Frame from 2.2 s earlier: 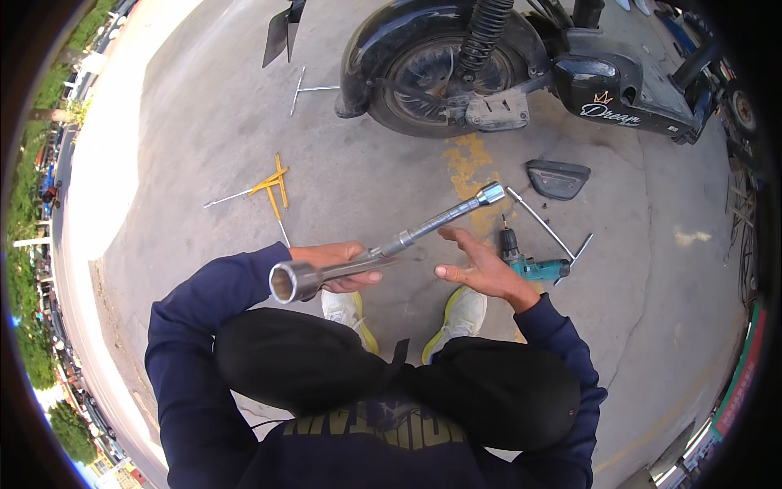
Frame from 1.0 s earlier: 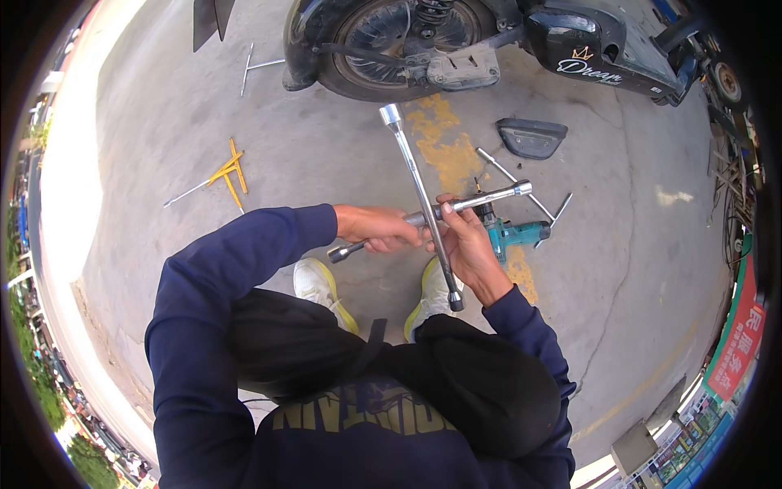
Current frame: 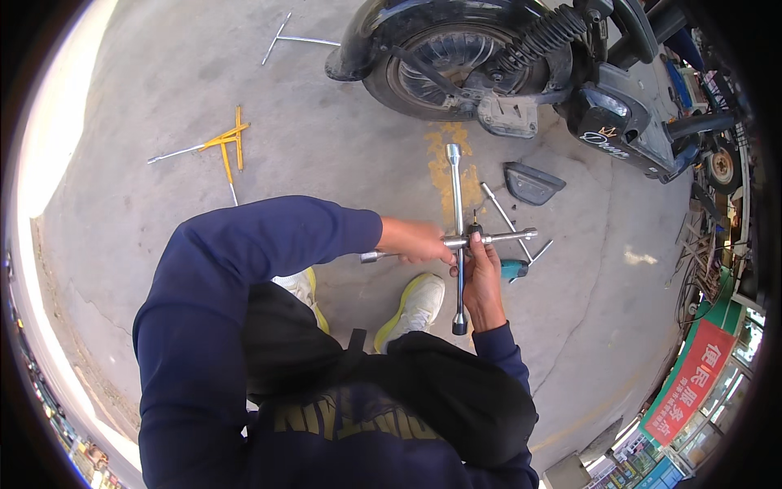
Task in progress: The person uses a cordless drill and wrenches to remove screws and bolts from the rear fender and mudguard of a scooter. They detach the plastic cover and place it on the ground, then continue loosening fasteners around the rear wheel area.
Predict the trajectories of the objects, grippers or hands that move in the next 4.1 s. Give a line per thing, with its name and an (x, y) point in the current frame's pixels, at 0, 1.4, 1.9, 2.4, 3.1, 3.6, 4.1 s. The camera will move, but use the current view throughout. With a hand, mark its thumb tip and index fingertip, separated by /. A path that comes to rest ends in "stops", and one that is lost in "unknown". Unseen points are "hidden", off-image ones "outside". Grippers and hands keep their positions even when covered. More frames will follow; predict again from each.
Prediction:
chrome cross lug wrench: (459, 242) (477, 214) (486, 230) (471, 208) (499, 210) (494, 206) (490, 206)
left hand: (455, 261)/(435, 259) (433, 224)/(408, 225) (431, 231)/(420, 231) (481, 215)/(473, 223) (517, 284)/(521, 302) (513, 269)/(509, 290) (512, 263)/(507, 286)
right hand: (479, 234)/(471, 239) (584, 187)/(575, 196) (582, 202)/(581, 211) (494, 152)/(491, 191) (384, 221)/(388, 221) (617, 166)/(590, 163) (408, 276)/(411, 235)

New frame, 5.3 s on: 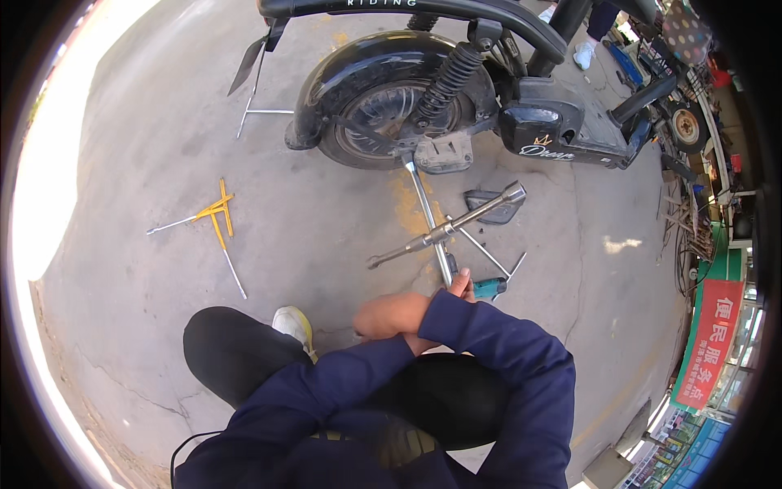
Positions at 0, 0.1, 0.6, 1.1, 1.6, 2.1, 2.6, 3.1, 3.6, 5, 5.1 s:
chrome cross lug wrench: (436, 235) (414, 235) (433, 239) (417, 234) (419, 228) (418, 229) (412, 234) (413, 241) (418, 238) (415, 242) (412, 243)
left hand: (467, 258)/(474, 279) (453, 263)/(461, 282) (467, 261)/(474, 282) (454, 264)/(460, 284) (454, 260)/(460, 278) (449, 261)/(460, 266) (453, 253)/(446, 271) (448, 253)/(435, 277) (443, 248)/(441, 264) (439, 249)/(431, 265) (435, 252)/(423, 269)
right hand: (344, 327)/(340, 307) (409, 274)/(414, 239) (335, 322)/(317, 283) (351, 275)/(368, 229) (382, 242)/(429, 177) (395, 236)/(435, 169) (429, 258)/(450, 198) (442, 227)/(487, 163) (338, 287)/(343, 224) (477, 284)/(481, 266) (485, 273)/(487, 260)

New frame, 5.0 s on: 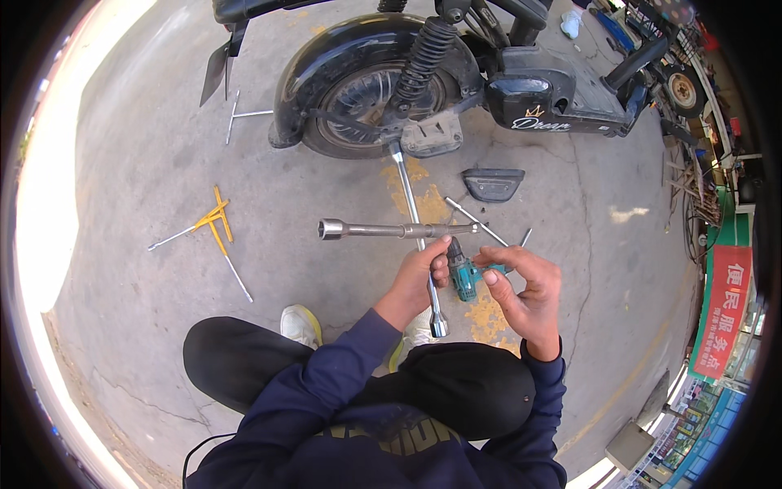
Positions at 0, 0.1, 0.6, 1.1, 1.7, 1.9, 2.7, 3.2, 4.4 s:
chrome cross lug wrench: (418, 230) (415, 231) (321, 250) (323, 234) stops
steel axle nut: hidden hidden (384, 141) (404, 139) (394, 139) (387, 142) (387, 148) (391, 154) (386, 146)
left hand: (446, 235)/(438, 252) (442, 238)/(431, 257) (352, 254)/(343, 273) (353, 238)/(353, 249) (372, 315)/(372, 310) (384, 336)/(383, 330) (353, 365)/(357, 345) (338, 370)/(344, 348) (347, 359)/(340, 327)
right hand: (484, 271)/(487, 253) (492, 259)/(494, 245) (438, 214)/(444, 201) (405, 139)/(391, 153) (395, 135)/(390, 150) (393, 139)/(389, 157) (407, 143)/(422, 151) (412, 144)/(422, 152) (387, 147)/(388, 155)

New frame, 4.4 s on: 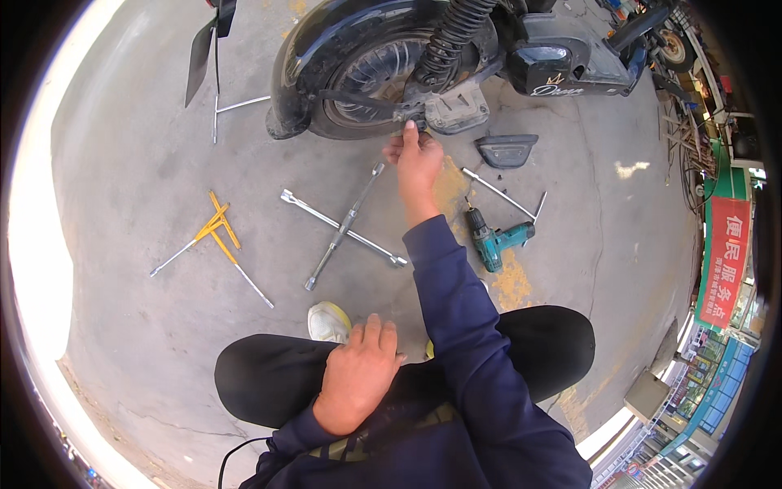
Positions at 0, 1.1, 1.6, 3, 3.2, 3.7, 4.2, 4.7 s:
silver T-handle socket wrench: (502, 196) (502, 196) (503, 197) (483, 213) (500, 219) (455, 217) (453, 217) (486, 209)
steel axle nut: (408, 123) (415, 118) (496, 181) stops
left hand: (399, 358)/(387, 327) (363, 262)/(356, 244) (377, 264)/(377, 241) (441, 160)/(442, 164) (430, 141)/(439, 145) (412, 125)/(408, 130) (499, 207)/(473, 190) (529, 262)/(512, 285)
right hand: (404, 124)/(403, 131) (403, 116)/(412, 119) (486, 180)/(491, 174) (506, 253)/(494, 240) (536, 255)/(506, 235) (467, 260)/(458, 265) (453, 265)/(445, 260) (464, 266)/(461, 243)

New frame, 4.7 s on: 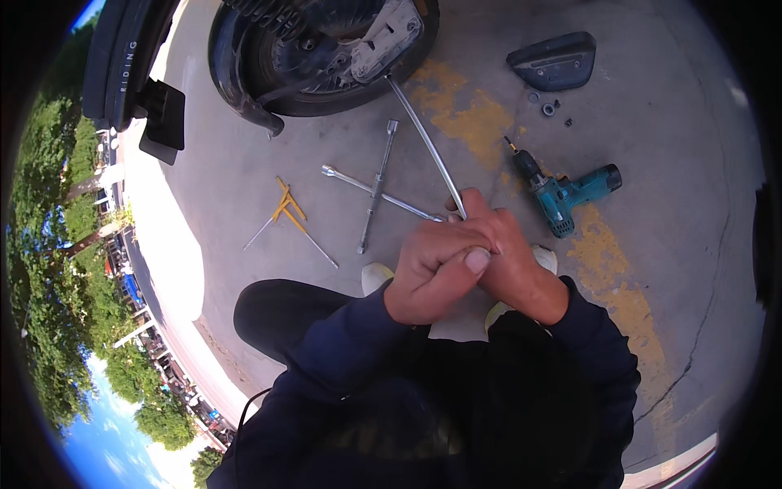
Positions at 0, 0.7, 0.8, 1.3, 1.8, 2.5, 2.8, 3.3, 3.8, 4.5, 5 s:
silver T-handle socket wrench: (437, 159) (458, 151) (459, 147) (466, 162) (441, 185) stops
teal cordless drill: (565, 196) (565, 196) (565, 196) (565, 196) (565, 196) (444, 153) (423, 158) (413, 156) (425, 153) (427, 152) (431, 151)
left hand: (470, 249)/(473, 279) (478, 137)/(504, 159) (480, 145)/(503, 165) (481, 167)/(488, 183) (457, 161)/(447, 169) (405, 75)/(403, 69) (387, 82)/(384, 73) (380, 81)/(380, 68) (394, 81)/(386, 66) (392, 84)/(381, 64) (386, 82)/(385, 62)
right hand: (456, 237)/(457, 206) (528, 223)/(508, 185) (522, 232)/(503, 190) (522, 227)/(512, 191) (581, 203)/(565, 177) (461, 144)/(455, 116) (440, 149)/(442, 134) (429, 146)/(432, 128) (432, 150)/(432, 124) (432, 146)/(431, 120) (438, 138)/(438, 115)

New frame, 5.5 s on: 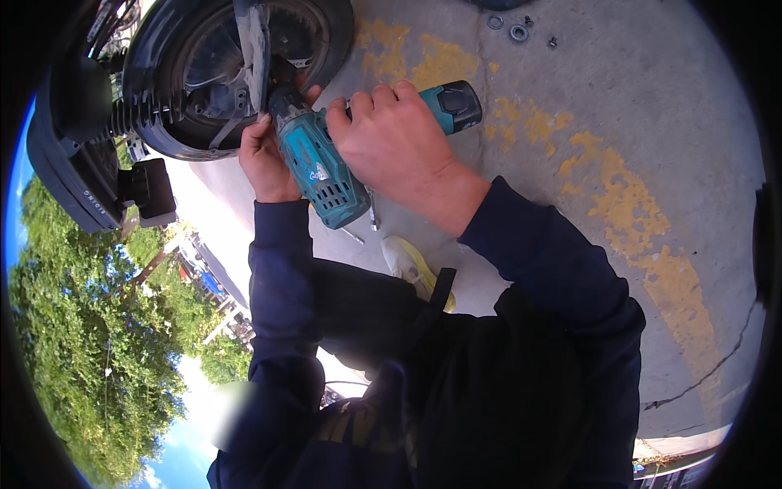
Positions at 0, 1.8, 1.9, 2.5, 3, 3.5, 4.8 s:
teal cordless drill: (345, 149) (353, 151) (354, 149) (544, 181) (557, 156) (536, 169) (536, 169)
small dark screw: hidden hidden hidden (471, 30) (539, 38) stops
left hand: (265, 112)/(283, 76) (263, 77)/(276, 61) (263, 77)/(276, 61) (482, 34)/(473, 31) (449, 59)/(436, 50) (300, 97)/(280, 89) (309, 85)/(297, 77)
right hand: (361, 126)/(360, 111) (371, 125)/(372, 116) (371, 125)/(371, 114) (559, 173)/(553, 148) (580, 163)/(567, 128) (358, 54)/(354, 39) (303, 54)/(307, 46)

